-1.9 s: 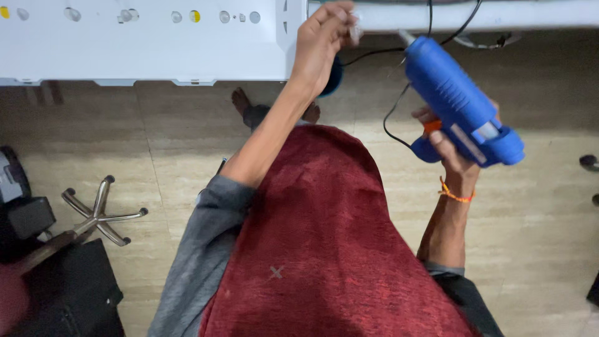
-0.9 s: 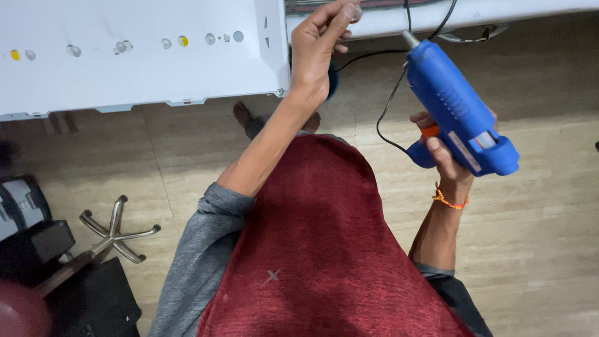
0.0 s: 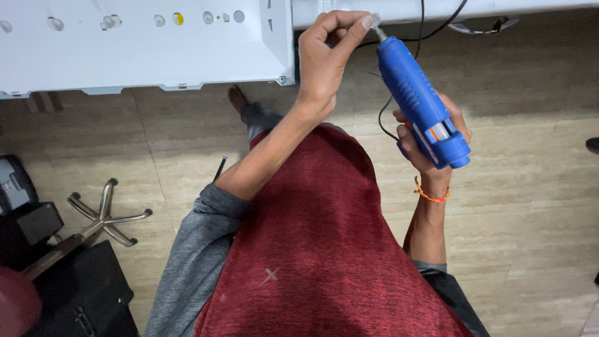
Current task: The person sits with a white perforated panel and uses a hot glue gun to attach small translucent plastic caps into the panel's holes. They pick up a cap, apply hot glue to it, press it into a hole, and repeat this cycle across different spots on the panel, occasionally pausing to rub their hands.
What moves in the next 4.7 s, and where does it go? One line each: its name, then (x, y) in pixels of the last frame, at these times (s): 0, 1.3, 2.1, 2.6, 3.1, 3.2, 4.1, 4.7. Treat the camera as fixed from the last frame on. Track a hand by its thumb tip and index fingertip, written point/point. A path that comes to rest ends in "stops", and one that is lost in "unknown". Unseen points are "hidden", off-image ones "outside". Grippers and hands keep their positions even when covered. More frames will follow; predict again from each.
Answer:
blue hot glue gun: (417, 98) (447, 94) (421, 92) (423, 92) (448, 75) (472, 45) outside outside
small translucent plastic cap: (373, 20) (343, 17) (356, 38) (361, 37) (357, 29) (345, 21) (170, 19) outside
left hand: (367, 26)/(369, 22) (338, 17)/(341, 8) (350, 39)/outside (359, 37)/(355, 19) (351, 31)/(343, 19) (342, 26)/(332, 5) (148, 36)/outside outside
right hand: (401, 125)/(430, 93) (418, 131)/(465, 98) (408, 121)/(433, 86) (410, 121)/(435, 85) (428, 103)/(465, 71) (438, 80)/(490, 43) (203, 34)/outside outside

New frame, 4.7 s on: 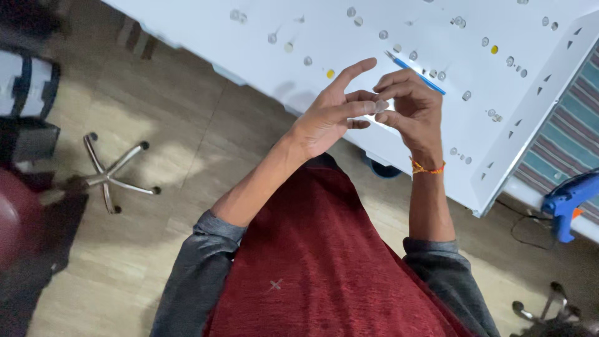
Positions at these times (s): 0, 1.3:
small translucent plastic cap: (380, 106) outside
left hand: (369, 108)/(374, 64) outside
right hand: (374, 117)/(381, 99) outside

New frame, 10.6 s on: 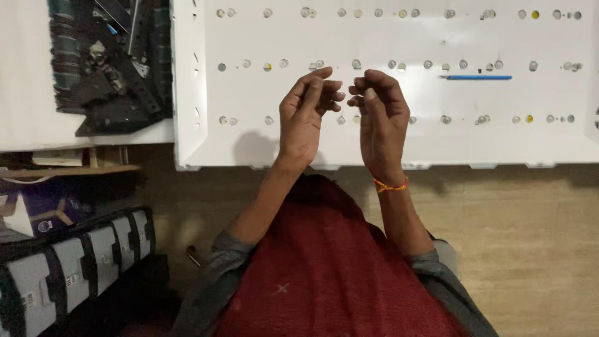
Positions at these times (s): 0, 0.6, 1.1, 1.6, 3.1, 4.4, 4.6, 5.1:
left hand: (313, 82)/(327, 72) (384, 157)/(389, 131) (374, 159)/(391, 145) (397, 172)/(412, 167) (416, 205)/(413, 169) (445, 192)/(455, 182) (430, 183)/(433, 182) (403, 167)/(431, 179)
right hand: (368, 92)/(368, 75) (388, 163)/(412, 150) (469, 192)/(471, 182) (456, 196)/(458, 183) (412, 208)/(419, 205) (451, 207)/(450, 177) (449, 206)/(448, 181) (482, 195)/(497, 192)

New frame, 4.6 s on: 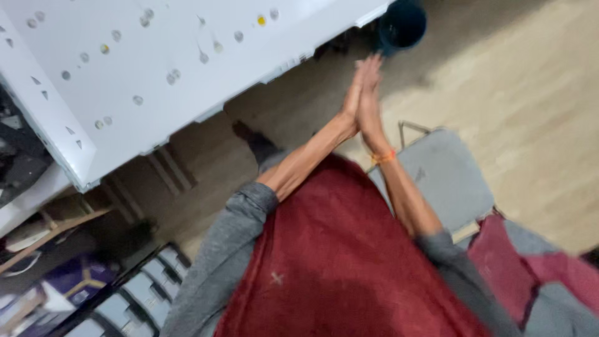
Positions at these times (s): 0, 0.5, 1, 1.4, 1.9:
left hand: (361, 63)/(374, 63) (324, 64)/(365, 60) (360, 104)/(371, 101) (346, 65)/(352, 55) (352, 81)/(354, 67)
right hand: (382, 73)/(378, 49) (434, 44)/(451, 32) (469, 74)/(435, 41) (462, 75)/(419, 52) (389, 100)/(363, 73)

